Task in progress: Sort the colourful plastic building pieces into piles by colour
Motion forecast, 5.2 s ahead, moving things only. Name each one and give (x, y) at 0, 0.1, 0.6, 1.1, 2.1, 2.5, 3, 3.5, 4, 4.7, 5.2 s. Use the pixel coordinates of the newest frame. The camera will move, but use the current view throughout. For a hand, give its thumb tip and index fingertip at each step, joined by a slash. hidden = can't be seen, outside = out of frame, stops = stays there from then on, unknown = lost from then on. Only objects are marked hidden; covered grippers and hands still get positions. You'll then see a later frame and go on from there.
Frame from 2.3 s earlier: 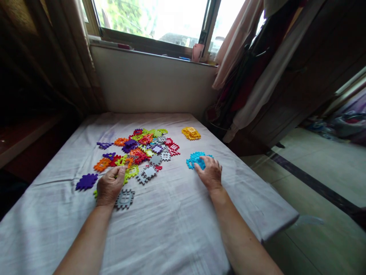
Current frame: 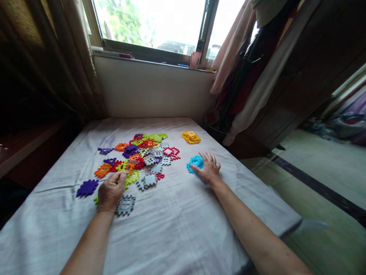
pile of blue pieces: (198, 163) (201, 164) (204, 148) (206, 152) stops
heap of mixed-colour pieces: (140, 157) (140, 157) (140, 157) (140, 157) (141, 173) (138, 179) (140, 181) (145, 179) (140, 178) (138, 173) (137, 171)
left hand: (124, 174)/(126, 175) (124, 174)/(126, 175) (125, 174)/(126, 176) (123, 173)/(126, 175) (113, 172)/(111, 167) (113, 174)/(111, 166) (111, 172)/(110, 166) (112, 171)/(111, 165) (115, 171)/(115, 166) (145, 210)/(144, 190) (156, 201)/(158, 189)
right hand: (194, 164)/(199, 155) (190, 169)/(195, 157) (195, 150)/(199, 146) (184, 151)/(183, 146) (132, 158)/(132, 159) (121, 139)/(129, 135) (119, 157)/(119, 155) (155, 146)/(155, 141) (161, 184)/(159, 165) (168, 169)/(167, 162) (174, 164)/(169, 159)

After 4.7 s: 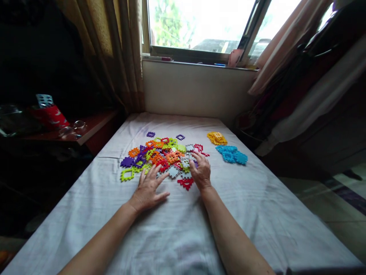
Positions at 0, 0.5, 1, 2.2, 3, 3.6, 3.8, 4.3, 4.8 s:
grey square piece: hidden hidden (185, 171) (202, 169) stops
grey window piece: hidden hidden hidden (152, 181) (152, 181) (167, 180) (196, 166) (209, 172) (211, 173)
left hand: (166, 189)/(167, 173) (175, 185)/(178, 176) (161, 181)/(164, 178) (140, 171)/(139, 166) (153, 186)/(149, 177) (165, 187)/(163, 172) (161, 183)/(159, 170) (160, 183)/(160, 179) (159, 184)/(155, 174)
right hand: (190, 161)/(189, 155) (196, 158)/(192, 153) (185, 176)/(183, 170) (164, 170)/(166, 163) (198, 171)/(195, 169) (172, 179)/(171, 173) (200, 168)/(198, 163) (217, 168)/(217, 165) (167, 178)/(165, 169)

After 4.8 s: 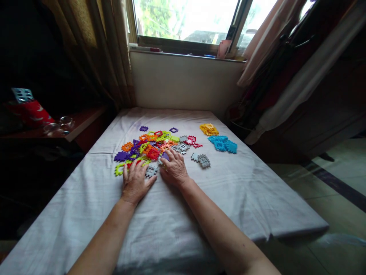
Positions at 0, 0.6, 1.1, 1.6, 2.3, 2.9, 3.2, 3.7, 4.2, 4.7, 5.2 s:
grey window piece: (151, 172) (152, 166) (148, 164) (155, 169) (196, 157) (194, 158) (194, 158) hidden hidden hidden hidden
solid purple square piece: (168, 154) (168, 154) (168, 154) (168, 154) (168, 154) (168, 154) (153, 163) stops
left hand: (154, 175)/(150, 166) (151, 171)/(149, 169) (149, 169)/(147, 169) (155, 172)/(152, 172) (149, 168)/(149, 163) (139, 162)/(137, 156) (137, 162)/(136, 156) (154, 172)/(155, 162) (151, 170)/(151, 161) (150, 170)/(151, 162) (148, 168)/(149, 161)
right hand: (161, 169)/(160, 160) (162, 165)/(164, 163) (202, 152)/(200, 152) (175, 163)/(174, 157) (201, 156)/(200, 153) (168, 161)/(169, 156) (153, 163)/(152, 157) (177, 153)/(176, 152) (192, 153)/(191, 152) (197, 155)/(196, 153) (181, 151)/(183, 148)

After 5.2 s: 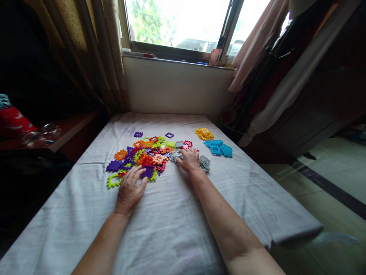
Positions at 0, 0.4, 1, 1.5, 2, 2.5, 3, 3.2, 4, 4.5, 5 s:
solid grey square piece: hidden hidden hidden (191, 151) (160, 161) (149, 176) (149, 181) (152, 182) (204, 162) hidden hidden
grey lattice piece: hidden (177, 160) (177, 160) (177, 160) (177, 160) (177, 160) (177, 160) (177, 160) (177, 160) (176, 161) (202, 156)
left hand: (145, 178)/(145, 170) (144, 177)/(145, 170) (143, 176)/(144, 170) (143, 177)/(144, 171) (144, 176)/(143, 168) (143, 176)/(143, 174) (145, 176)/(144, 173) (148, 178)/(148, 177) (149, 178)/(150, 173) stops
right hand: (178, 158)/(180, 154) (210, 162)/(213, 162) (183, 154)/(182, 153) (192, 152)/(192, 154) (168, 159)/(168, 164) (165, 170)/(166, 173) (204, 164)/(204, 165) (188, 166)/(187, 166) (212, 159)/(211, 160) (175, 165)/(176, 161) (197, 156)/(203, 155)

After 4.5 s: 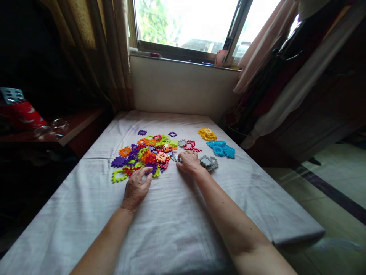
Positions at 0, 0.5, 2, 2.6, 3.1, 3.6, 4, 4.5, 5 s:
grey lattice piece: (178, 159) (204, 155) hidden hidden hidden hidden hidden hidden hidden
solid grey square piece: (182, 143) (182, 143) (189, 142) hidden hidden hidden hidden hidden hidden
grey triangle piece: hidden (172, 156) (172, 156) (172, 156) (177, 155) (166, 161) (172, 161) hidden hidden
orange window piece: hidden hidden hidden hidden hidden (158, 169) (152, 171) (146, 178) (146, 178)
left hand: (150, 174)/(151, 169) (151, 174)/(152, 169) (144, 171)/(145, 166) (144, 170)/(145, 166) (144, 170)/(146, 166) (154, 174)/(151, 165) (148, 173)/(149, 166) (140, 170)/(140, 162) (153, 163)/(150, 155)
right hand: (176, 163)/(178, 159) (199, 155)/(205, 154) (195, 143)/(193, 143) (186, 154)/(186, 154) (178, 160)/(179, 153) (169, 169)/(167, 157) (176, 167)/(175, 161) (197, 163)/(194, 156) (175, 170)/(171, 171)

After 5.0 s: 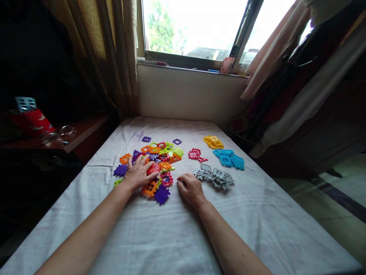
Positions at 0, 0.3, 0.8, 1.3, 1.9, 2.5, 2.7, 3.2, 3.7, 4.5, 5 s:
pile of grey pieces: (215, 176) (215, 176) (215, 176) (215, 176) (215, 176) (215, 176) (209, 172) (202, 166) (194, 142) (191, 140) (190, 140)
small grey piece: hidden (146, 166) (146, 166) (206, 163) hidden hidden hidden hidden hidden hidden hidden
red square piece: (194, 154) (194, 154) (194, 154) (194, 154) (195, 154) (181, 163) (176, 167) stops
left hand: (157, 173)/(154, 164) (138, 181)/(137, 168) (136, 184)/(137, 172) (137, 183)/(136, 172) (137, 183)/(137, 172) (138, 183)/(138, 172) (138, 183)/(138, 171) (137, 182)/(136, 171) (135, 186)/(137, 174) (135, 185)/(139, 174) (135, 185)/(140, 174)
right hand: (180, 182)/(176, 182) (172, 174)/(168, 168) (148, 167)/(148, 166) (207, 161)/(205, 163) (195, 158)/(201, 150) (171, 160)/(171, 155) (194, 169)/(199, 157) (195, 171)/(203, 159) (187, 144)/(192, 139) (190, 145)/(194, 140) (178, 143)/(180, 137)

